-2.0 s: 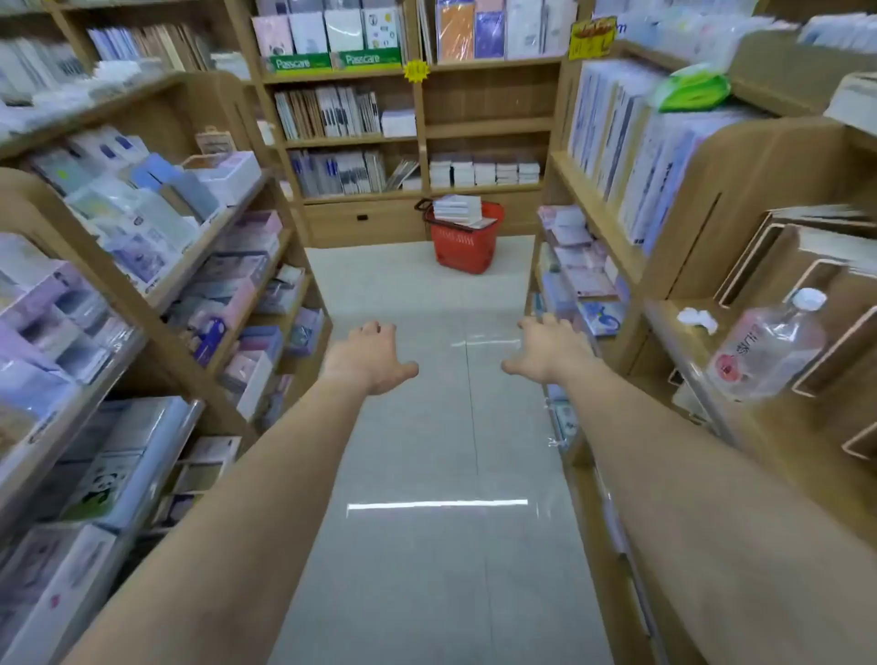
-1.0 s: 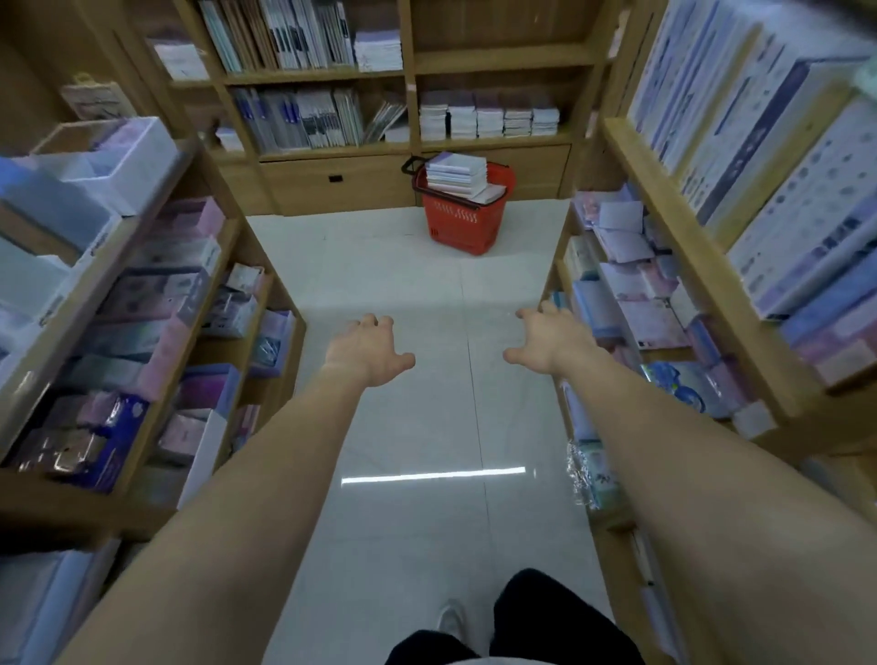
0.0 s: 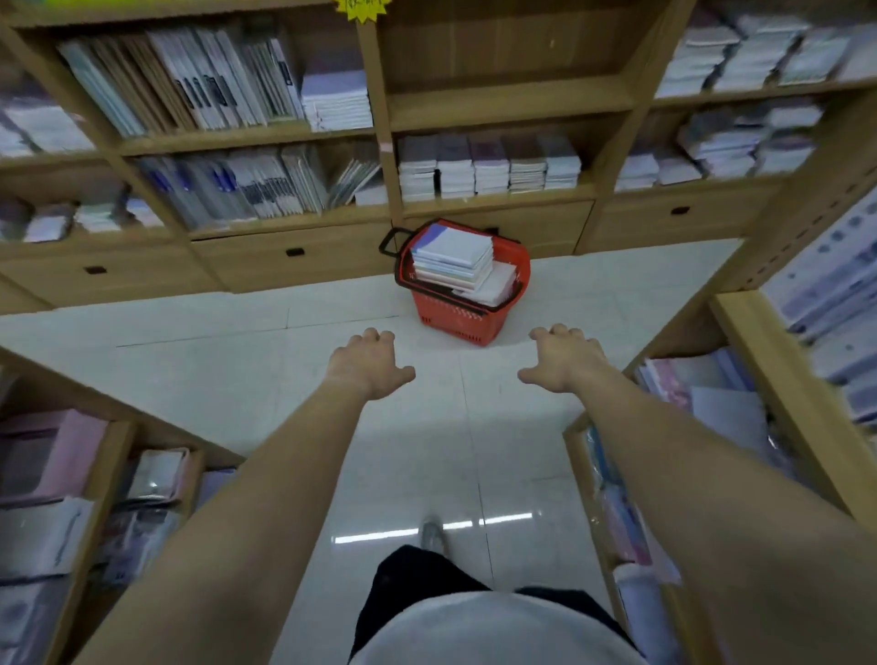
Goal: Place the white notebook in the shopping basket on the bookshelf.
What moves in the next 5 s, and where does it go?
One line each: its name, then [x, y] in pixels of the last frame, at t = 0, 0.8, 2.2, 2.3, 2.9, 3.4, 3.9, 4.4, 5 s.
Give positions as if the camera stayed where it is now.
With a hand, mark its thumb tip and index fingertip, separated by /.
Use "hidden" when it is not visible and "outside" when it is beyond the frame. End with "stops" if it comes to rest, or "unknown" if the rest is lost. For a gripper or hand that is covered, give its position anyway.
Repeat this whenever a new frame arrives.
stack of white notebooks with blue top band: [454, 248] [454, 248] [454, 248] [454, 248] [452, 248] [461, 254] [472, 254] [480, 254] [486, 216]
left hand: [411, 368]/[386, 340] [455, 184]/[436, 185] [492, 219]/[470, 237] [486, 229]/[467, 248] [458, 250]/[451, 266] [473, 257]/[469, 267] [483, 253]/[477, 267] [483, 253]/[478, 269] [488, 218]/[483, 227]
right hand: [521, 373]/[538, 337] [517, 172]/[525, 164] [504, 185]/[493, 187] [500, 200]/[490, 202] [466, 242]/[460, 237] [473, 247]/[462, 240] [487, 249]/[475, 239] [486, 247]/[477, 242] [489, 206]/[480, 204]

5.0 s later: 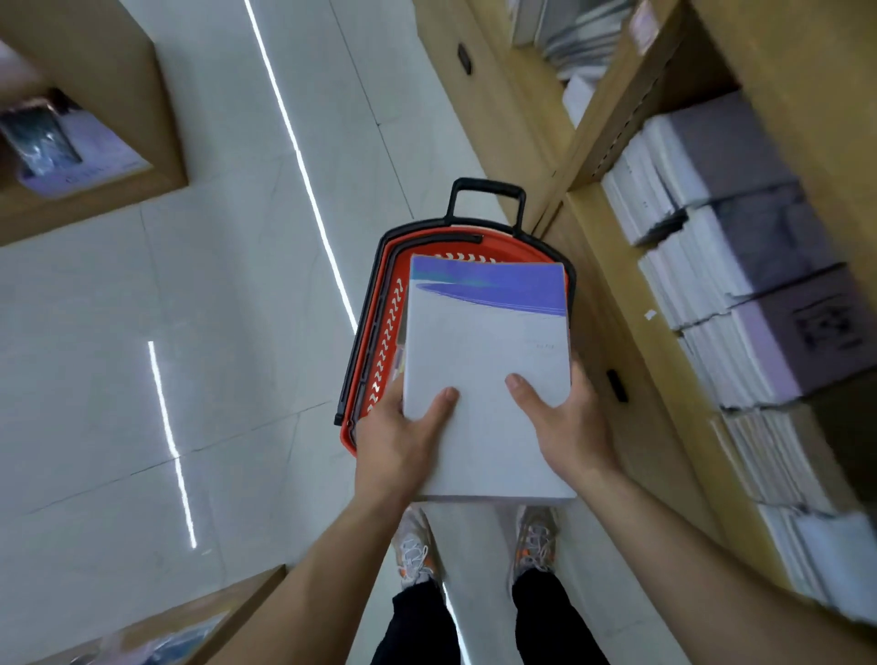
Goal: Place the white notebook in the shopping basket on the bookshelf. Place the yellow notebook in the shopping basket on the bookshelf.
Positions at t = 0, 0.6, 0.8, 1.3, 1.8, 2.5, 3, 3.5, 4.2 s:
stack of white notebooks with blue top band: [488, 377] [797, 195] [854, 153] [857, 109] [861, 125] outside outside outside outside
left hand: [447, 388]/[433, 376] outside/[840, 70] outside outside outside outside outside outside outside
right hand: [511, 379]/[537, 350] outside outside outside outside outside outside outside outside

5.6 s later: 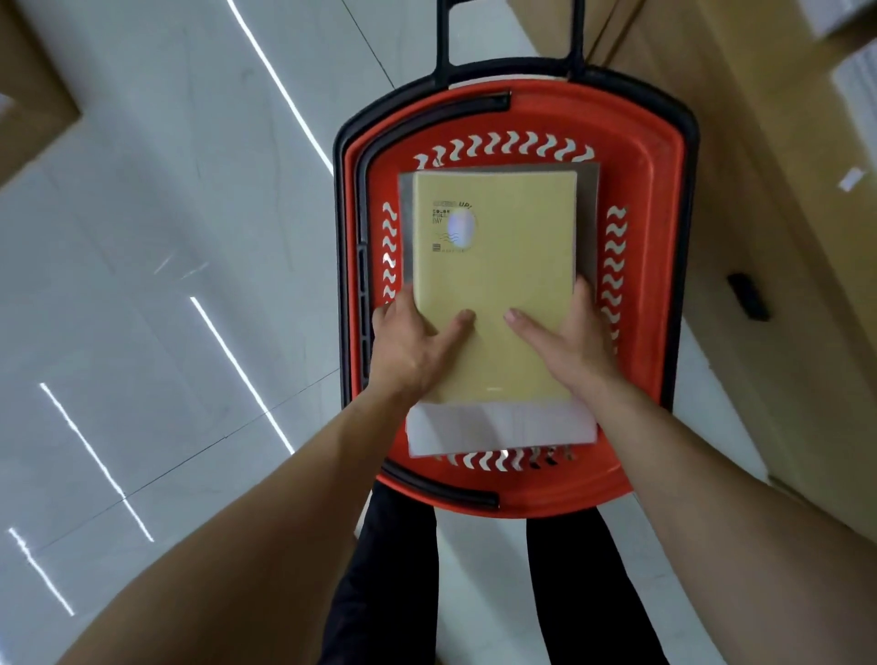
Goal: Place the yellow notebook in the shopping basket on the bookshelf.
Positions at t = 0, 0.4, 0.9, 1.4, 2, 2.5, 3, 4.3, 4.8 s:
stack of yellow notebooks: [495, 285] [497, 277] [529, 248] hidden hidden hidden hidden hidden hidden
left hand: [470, 311]/[427, 290] [481, 297]/[415, 269] [467, 276]/[375, 221] unknown
right hand: [503, 310]/[558, 280] [510, 298]/[552, 270] [572, 265]/[635, 208] unknown

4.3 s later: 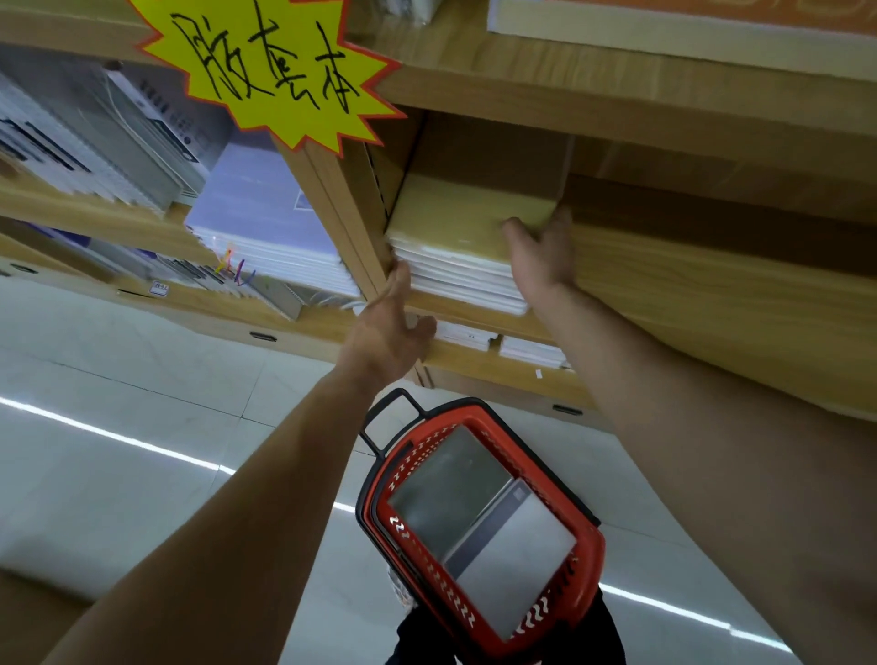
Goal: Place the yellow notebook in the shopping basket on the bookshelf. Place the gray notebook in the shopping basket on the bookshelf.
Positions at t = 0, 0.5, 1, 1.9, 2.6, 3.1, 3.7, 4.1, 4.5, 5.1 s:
gray notebook: [449, 491] [449, 491] [449, 491] [449, 491] [455, 487] [454, 489] [454, 492] [419, 506] [383, 541] [389, 547]
left hand: [433, 318]/[409, 260] [433, 319]/[414, 255] [432, 354]/[414, 297] [448, 555]/[420, 541] [453, 475]/[422, 462] [445, 479]/[423, 462] [445, 498]/[439, 460] [412, 532]/[387, 491] [372, 571]/[339, 559] [377, 571]/[342, 560]
right hand: [502, 220]/[543, 205] [502, 221]/[554, 206] [500, 248]/[524, 234] [500, 520]/[498, 486] [489, 510]/[495, 473] [488, 510]/[496, 470] [487, 511]/[497, 472] [441, 521]/[452, 468] [402, 541]/[413, 496] [399, 542]/[408, 522]

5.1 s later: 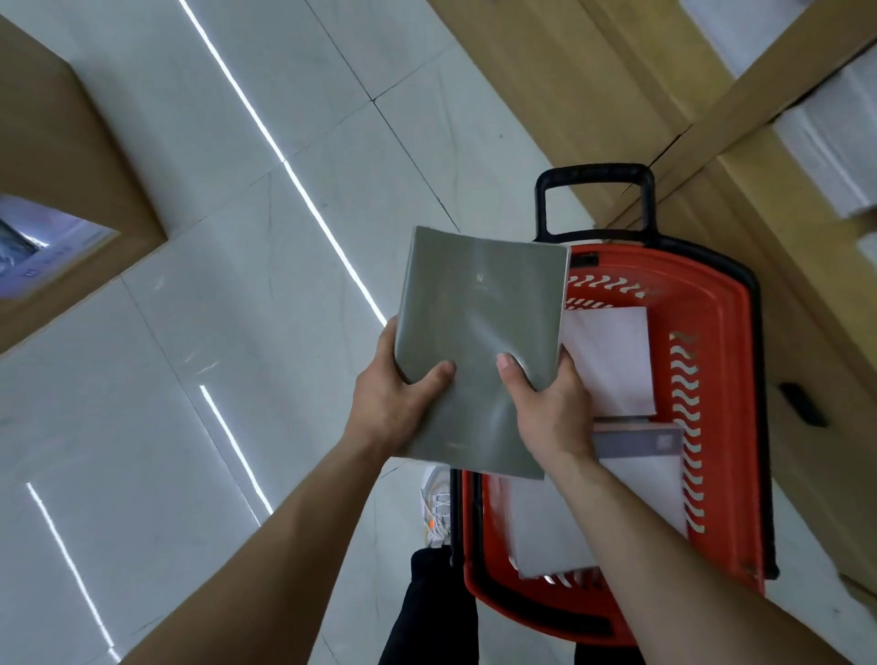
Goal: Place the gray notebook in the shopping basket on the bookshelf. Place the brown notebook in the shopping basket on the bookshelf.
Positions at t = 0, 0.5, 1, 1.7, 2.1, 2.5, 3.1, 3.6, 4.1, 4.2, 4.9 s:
gray notebook: [480, 351] outside hidden hidden hidden hidden hidden hidden hidden hidden hidden
left hand: [448, 364]/[410, 312] [829, 460]/[613, 222] unknown
right hand: [503, 357]/[528, 344] outside unknown

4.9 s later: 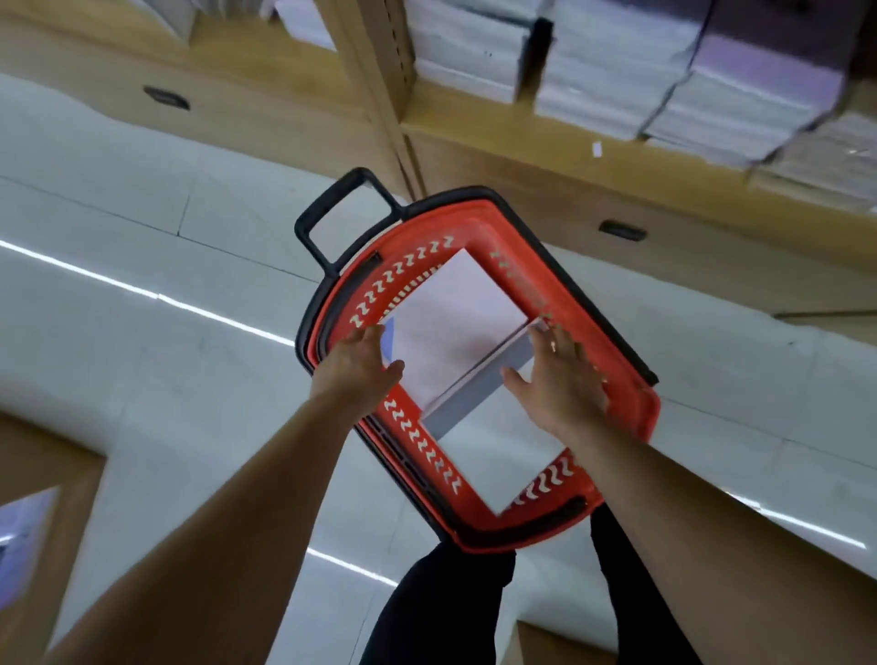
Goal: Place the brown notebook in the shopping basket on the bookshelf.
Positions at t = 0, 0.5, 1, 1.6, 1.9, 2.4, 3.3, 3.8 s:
white notebook with blue corner triangle: [449, 324] [452, 327] [451, 326] [454, 326] [415, 312] [377, 355] [489, 383] [509, 401]
left hand: [405, 358]/[383, 326] [438, 324]/[403, 291] [441, 318]/[404, 287] [431, 331]/[418, 297] [388, 332]/[368, 299] [323, 388]/[287, 378] [460, 383]/[437, 389] [416, 328]/[400, 308]
right hand: [506, 362]/[536, 321] [493, 365]/[515, 332] [496, 362]/[517, 327] [494, 364]/[515, 329] [463, 362]/[498, 321] [361, 371]/[402, 336] [513, 371]/[529, 373] [515, 381]/[530, 379]

